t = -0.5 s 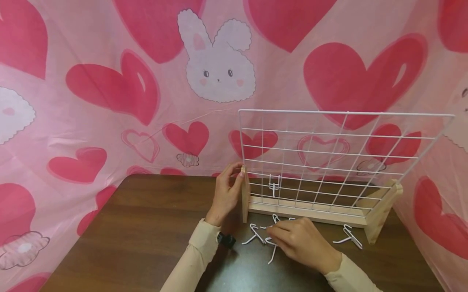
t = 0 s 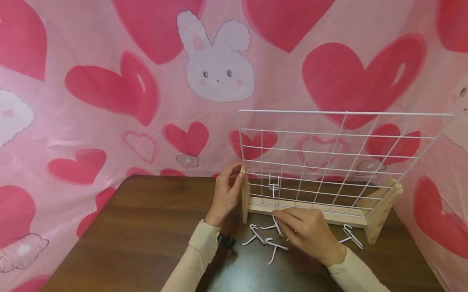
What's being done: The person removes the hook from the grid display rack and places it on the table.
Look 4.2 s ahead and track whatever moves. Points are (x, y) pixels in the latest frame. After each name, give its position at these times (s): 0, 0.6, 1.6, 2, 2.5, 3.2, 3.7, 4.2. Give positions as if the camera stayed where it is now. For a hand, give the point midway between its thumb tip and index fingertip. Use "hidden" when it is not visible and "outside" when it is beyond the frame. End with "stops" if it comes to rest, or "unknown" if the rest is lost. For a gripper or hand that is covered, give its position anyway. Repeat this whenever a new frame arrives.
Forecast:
white metal hook: (274, 185) (274, 185) (274, 185) (275, 184) (274, 184) (275, 183) (282, 180) (286, 185)
right hand: (276, 220) (280, 205) (274, 195) (273, 196) (273, 195) (273, 191) (281, 191) (285, 196)

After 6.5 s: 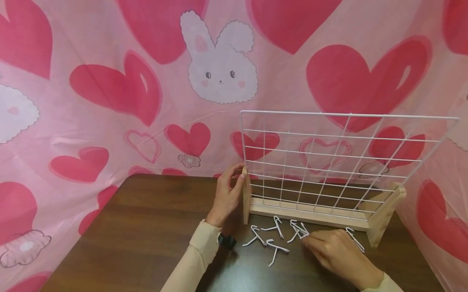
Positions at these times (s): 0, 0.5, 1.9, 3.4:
white metal hook: (303, 233) (303, 242) (304, 249) (305, 250)
right hand: (307, 247) (308, 256) (310, 265) (304, 265)

